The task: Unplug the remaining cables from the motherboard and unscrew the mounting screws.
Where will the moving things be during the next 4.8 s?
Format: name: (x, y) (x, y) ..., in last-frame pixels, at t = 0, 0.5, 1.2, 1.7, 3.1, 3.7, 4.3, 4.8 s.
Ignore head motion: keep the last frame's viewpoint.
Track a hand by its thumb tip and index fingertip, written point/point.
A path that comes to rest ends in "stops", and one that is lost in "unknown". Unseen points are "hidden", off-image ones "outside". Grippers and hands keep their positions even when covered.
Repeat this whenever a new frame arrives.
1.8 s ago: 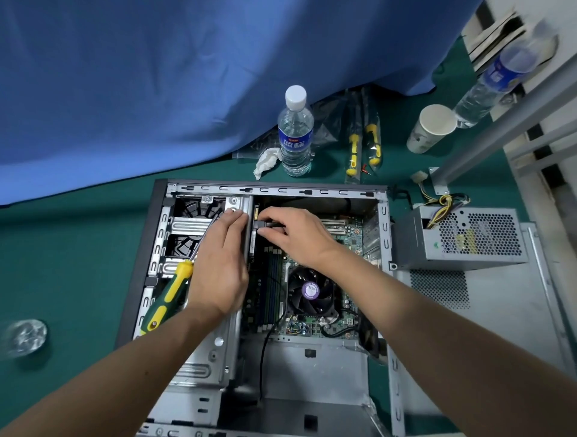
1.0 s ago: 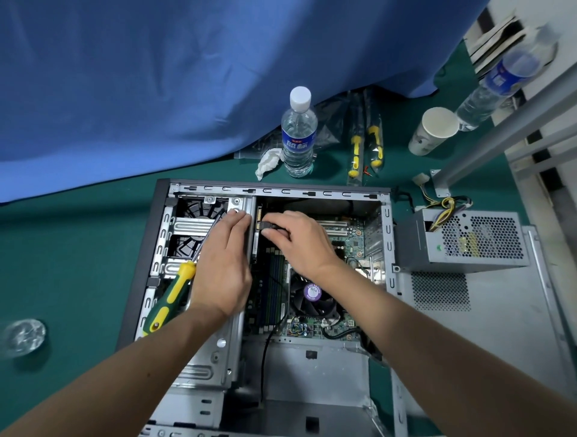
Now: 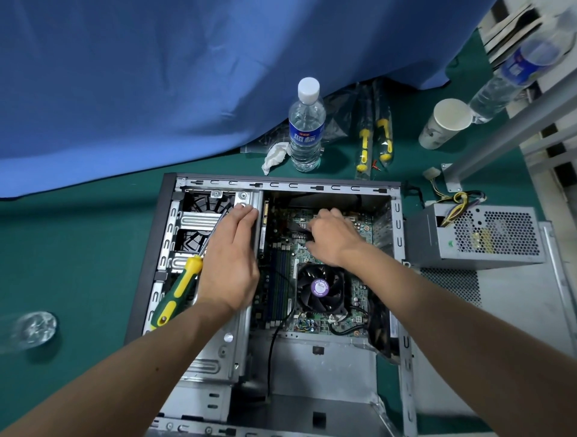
black SATA data cable: (305, 234) (316, 234) (294, 230) (288, 233) hidden (290, 226) (358, 280) (335, 275)
right hand: (309, 242)/(315, 236) (286, 201)/(294, 217) (296, 234)/(289, 223) (302, 239)/(293, 236) (295, 230)/(286, 233) (286, 227)/(290, 222) (343, 216)/(320, 236) (331, 223)/(351, 210)

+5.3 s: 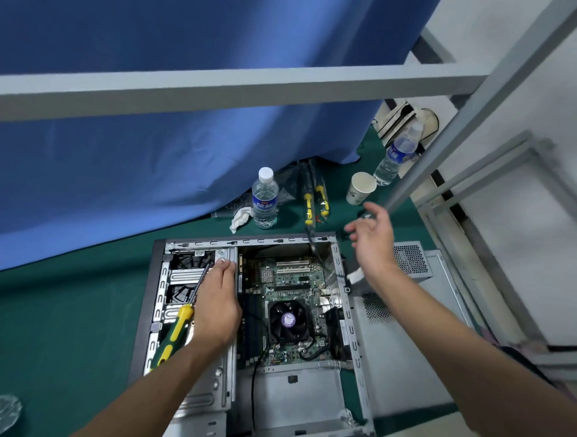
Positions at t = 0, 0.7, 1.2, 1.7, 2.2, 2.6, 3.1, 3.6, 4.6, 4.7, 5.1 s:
black SATA data cable: (332, 268) (344, 230) (347, 241) stops
black fan power cable: (311, 358) (311, 358) (311, 358) (311, 358) hidden hidden hidden hidden (305, 364) stops
left hand: (225, 290)/(229, 264) (241, 257)/(231, 236) (242, 256)/(232, 234) (281, 295)/(284, 275) (313, 337)/(317, 335) (315, 341)/(312, 342) (314, 339)/(312, 344) (311, 339)/(311, 344) (276, 362)/(273, 361) (272, 368)/(269, 366) (278, 373)/(280, 359)
right hand: (360, 222)/(363, 204) (349, 222)/(354, 216) (325, 258)/(333, 234) (328, 256)/(333, 235) (328, 255)/(334, 236) (327, 256)/(333, 236) (326, 257)/(334, 235) stops

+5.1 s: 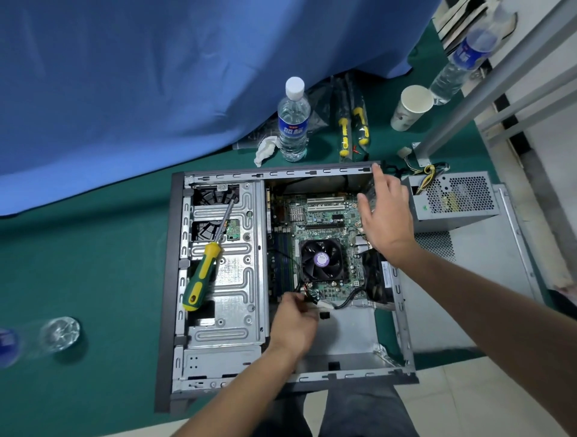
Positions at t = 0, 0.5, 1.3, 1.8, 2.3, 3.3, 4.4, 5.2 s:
green and yellow screwdriver: (206, 266) (211, 261) (370, 282) (475, 295) (445, 280) (435, 281) (435, 282) (440, 280)
small dark fan screw: hidden hidden hidden hidden (378, 270) (377, 276) (377, 277) (383, 282)
left hand: (311, 311)/(313, 298) (225, 263)/(222, 232) (365, 266)/(344, 236) (362, 294)/(353, 278) (358, 285)/(337, 281) (366, 287)/(350, 280) stops
right hand: (362, 191)/(378, 162) (362, 191)/(378, 162) (379, 293)/(375, 281) (486, 289)/(475, 299) (453, 259)/(449, 277) (447, 262)/(444, 282) (447, 263)/(441, 278) (447, 271)/(451, 273)

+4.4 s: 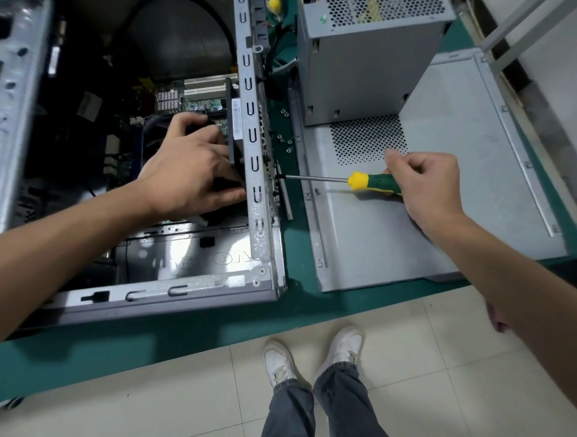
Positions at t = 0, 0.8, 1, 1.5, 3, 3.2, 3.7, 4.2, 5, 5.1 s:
green and yellow screwdriver: (374, 183) (375, 170) (376, 164) (376, 168) (376, 163) (376, 168) (377, 155) (375, 162) (376, 165) (375, 167)
right hand: (388, 147)/(386, 180) (384, 153)/(392, 157) (391, 150)/(399, 151) (392, 142)/(399, 164) (400, 149)/(401, 150) (402, 138)/(398, 160) (405, 146)/(408, 126) (395, 146)/(397, 145) (400, 143)/(396, 148) (399, 140)/(393, 154)

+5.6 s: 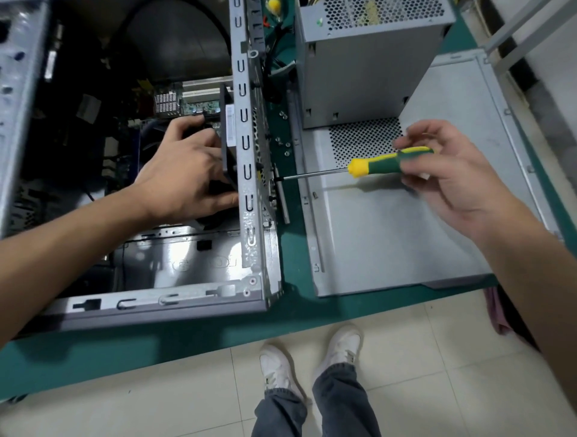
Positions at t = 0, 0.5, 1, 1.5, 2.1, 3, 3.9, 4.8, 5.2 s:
green and yellow screwdriver: (375, 165) (375, 165) (375, 173) (375, 171) (374, 166) (376, 168) (312, 170) (339, 170) (349, 189)
small dark fan screw: (279, 178) (280, 179) (280, 179) (279, 180) (280, 179) (278, 179) (279, 179) (313, 177) (320, 203)
right hand: (398, 161)/(407, 136) (400, 154)/(403, 133) (397, 149)/(392, 157) (398, 149)/(393, 148) (397, 164)/(403, 143) (408, 169)/(404, 162) (281, 179)/(290, 186) (319, 170)/(324, 184) (326, 193)/(326, 196)

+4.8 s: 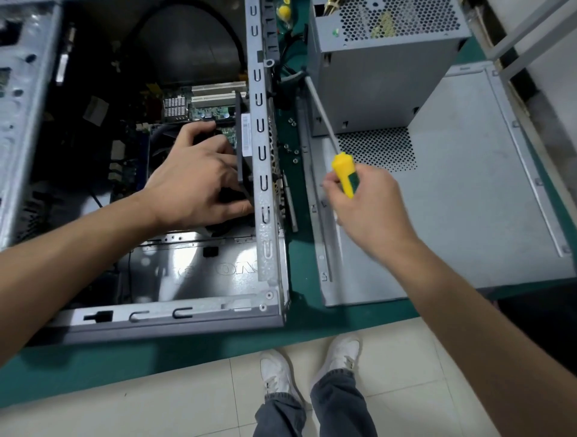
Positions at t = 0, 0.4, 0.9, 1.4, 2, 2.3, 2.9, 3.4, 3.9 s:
green and yellow screwdriver: (349, 178) (359, 198) (372, 195) (386, 223) stops
small dark fan screw: (324, 185) (330, 211) stops
right hand: (329, 178)/(334, 192) (335, 201)/(335, 205) (376, 200)/(370, 182) (389, 211)/(378, 215) (388, 211)/(376, 215) (386, 210)/(376, 213) (385, 215)/(375, 215) stops

